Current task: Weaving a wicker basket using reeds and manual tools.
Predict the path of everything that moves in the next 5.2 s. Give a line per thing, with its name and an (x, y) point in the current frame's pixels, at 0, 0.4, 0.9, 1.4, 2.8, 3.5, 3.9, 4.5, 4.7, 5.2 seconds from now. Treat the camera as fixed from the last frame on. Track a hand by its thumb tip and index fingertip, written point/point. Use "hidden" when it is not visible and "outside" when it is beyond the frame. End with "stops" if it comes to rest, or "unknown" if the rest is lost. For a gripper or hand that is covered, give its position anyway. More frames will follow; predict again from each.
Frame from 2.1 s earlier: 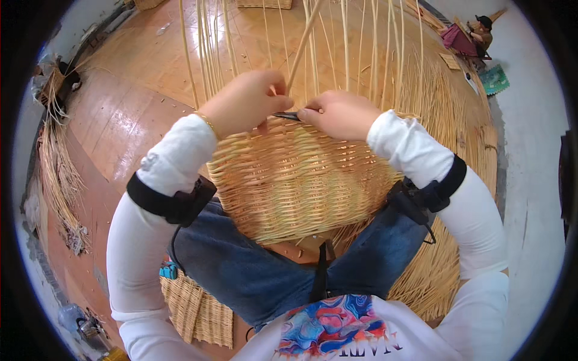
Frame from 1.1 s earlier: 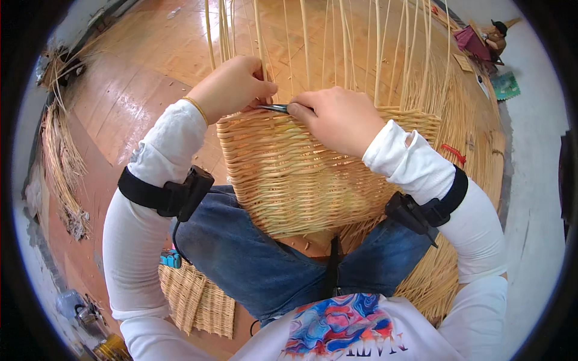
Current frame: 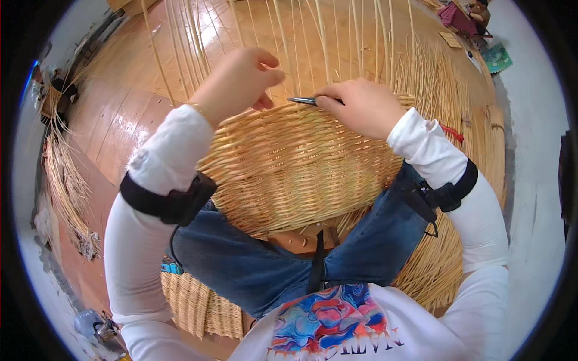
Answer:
woven wicker basket with upright reeds: (303, 167) (310, 165) (319, 163) (328, 162) (350, 156) (357, 152) (365, 154) (320, 159) (317, 164) (307, 182)
pointed metal awl: (307, 101) (305, 100) (343, 95) (339, 96) (374, 95) (396, 94) (393, 94) (432, 237) (419, 242) hidden
left hand: (280, 69)/(272, 73) (299, 85)/(289, 87) (315, 71)/(302, 73) (329, 82)/(317, 84) (361, 69)/(346, 69) (383, 75)/(373, 76) (386, 80)/(380, 77) (214, 135)/(206, 130) (226, 135)/(217, 140) (226, 182)/(218, 176)
right hand: (324, 101)/(324, 103) (316, 100)/(318, 101) (352, 95)/(349, 90) (349, 95)/(347, 95) (380, 98)/(377, 94) (401, 98)/(396, 96) (397, 98)/(394, 99) (431, 228)/(429, 229) (442, 200)/(442, 197) (226, 69)/(236, 16)

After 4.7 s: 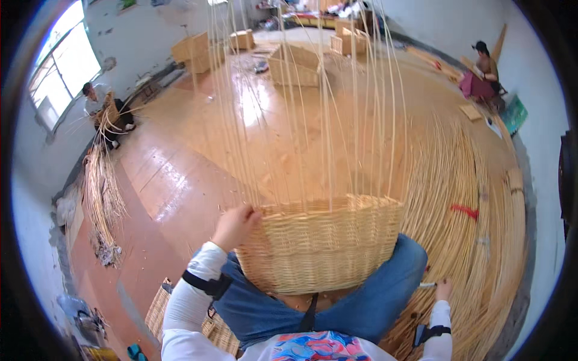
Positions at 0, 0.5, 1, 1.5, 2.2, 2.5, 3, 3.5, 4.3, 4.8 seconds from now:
woven wicker basket with upright reeds: (318, 244) (302, 253) (310, 247) (298, 243) (310, 243) (309, 238) (312, 239) (324, 237) (326, 236) (328, 234)
left hand: (258, 215)/(252, 216) (253, 243)/(248, 239) (300, 242)/(298, 238) (298, 231)/(293, 232) (312, 251)/(308, 248) (315, 243)/(312, 239) (337, 238)/(319, 229) (338, 243)/(318, 246) (352, 238)/(343, 223) (354, 238)/(337, 230)
right hand: (442, 278)/(444, 275) (260, 186)/(268, 151) (378, 205)/(384, 198) (305, 117)/(310, 110) (310, 229)/(313, 203) (378, 221)/(381, 212) (319, 161)/(317, 132) (440, 224)/(435, 220) (386, 183)/(400, 160) (434, 173)/(433, 167)

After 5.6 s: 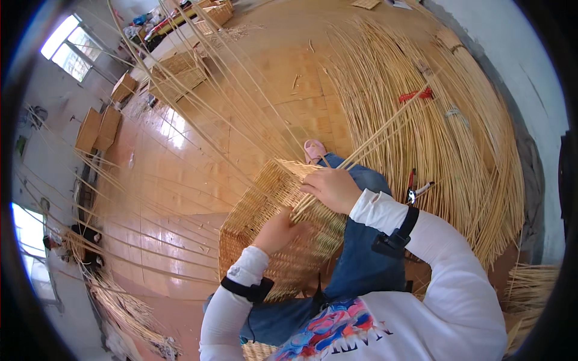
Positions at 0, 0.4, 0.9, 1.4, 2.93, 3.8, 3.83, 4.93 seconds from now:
woven wicker basket with upright reeds: (282, 230) (278, 261) (311, 318) outside (220, 299) (226, 314) (226, 303) (214, 301)
left hand: (307, 222)/(293, 224) (254, 243)/(252, 245) (374, 302)/(351, 278) outside (317, 266)/(308, 224) (304, 248)/(306, 203) (306, 251)/(312, 207) (316, 269)/(299, 199)
right hand: (305, 191)/(311, 188) (242, 204)/(246, 197) (464, 279)/(479, 267) outside (321, 209)/(285, 134) (310, 273)/(298, 253) (301, 294)/(282, 271) (278, 231)/(284, 205)

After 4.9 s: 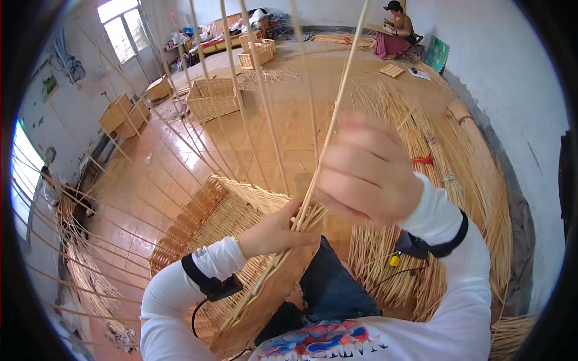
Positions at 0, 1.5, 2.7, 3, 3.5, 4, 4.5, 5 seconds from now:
woven wicker basket with upright reeds: (237, 262) (237, 236) (222, 260) (217, 257) (208, 256) (216, 263) (208, 233) (184, 219)
left hand: (322, 243)/(316, 204) (291, 229)/(303, 218) (277, 215)/(277, 209) (267, 191)/(268, 185) (273, 190)/(274, 183) (271, 200)/(269, 195) (241, 211)/(235, 210) (220, 223)/(216, 224)
right hand: (323, 180)/(331, 165) (328, 219)/(330, 207) (296, 202)/(298, 193) (311, 189)/(307, 201) (291, 175)/(290, 163) (321, 186)/(311, 181) (225, 208)/(216, 183) (213, 202)/(214, 193)

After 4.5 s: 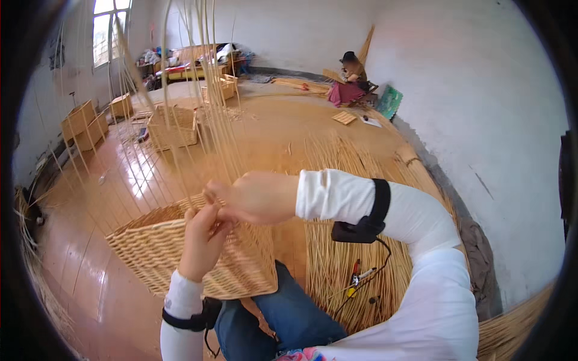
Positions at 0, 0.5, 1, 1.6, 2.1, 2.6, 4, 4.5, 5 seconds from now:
woven wicker basket with upright reeds: (199, 245) (170, 231) (169, 247) (170, 264) (191, 253) (195, 252) (200, 267) (186, 256) (182, 252)
left hand: (233, 225)/(228, 223) (209, 238)/(206, 237) (218, 244)/(216, 244) (223, 256)/(214, 250) (213, 245)/(207, 252) (200, 249)/(201, 254) (263, 259)/(260, 251) (257, 253)/(265, 244) (259, 255)/(263, 242)
right hand: (226, 217)/(219, 193) (207, 214)/(206, 206) (226, 215)/(234, 229) (224, 234)/(228, 254) (233, 203)/(235, 202) (210, 152)/(215, 119) (270, 259)/(257, 238) (266, 260)/(257, 228) (272, 260)/(277, 245)

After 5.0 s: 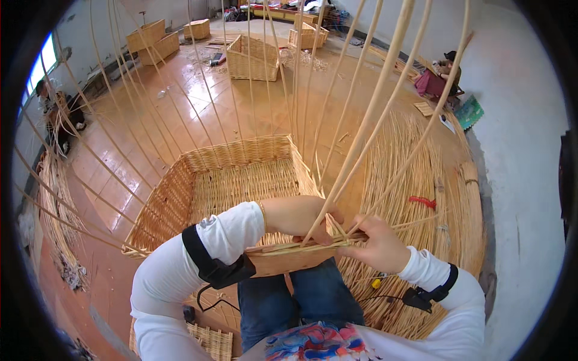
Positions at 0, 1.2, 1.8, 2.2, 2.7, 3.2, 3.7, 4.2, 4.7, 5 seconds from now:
woven wicker basket with upright reeds: (235, 208) (239, 212) (265, 217) (278, 221) (286, 212) (288, 200) (286, 188) (277, 187) (261, 188) (261, 189)
left hand: (332, 244)/(338, 227) (330, 242)/(335, 232) (315, 259)/(318, 251) (295, 266)/(295, 257) (306, 244)/(292, 257) (316, 239)/(305, 246) (312, 238)/(296, 243) (306, 240)/(299, 246) (309, 240)/(301, 250) (310, 237)/(300, 224)
right hand: (341, 252)/(351, 235) (404, 223)/(402, 221) (358, 212)/(353, 168) (244, 132)/(294, 6) (294, 124)/(258, 123) (321, 193)/(321, 180) (310, 218)/(305, 205) (313, 219)/(309, 211) (304, 202)/(313, 208) (299, 196)/(305, 178)

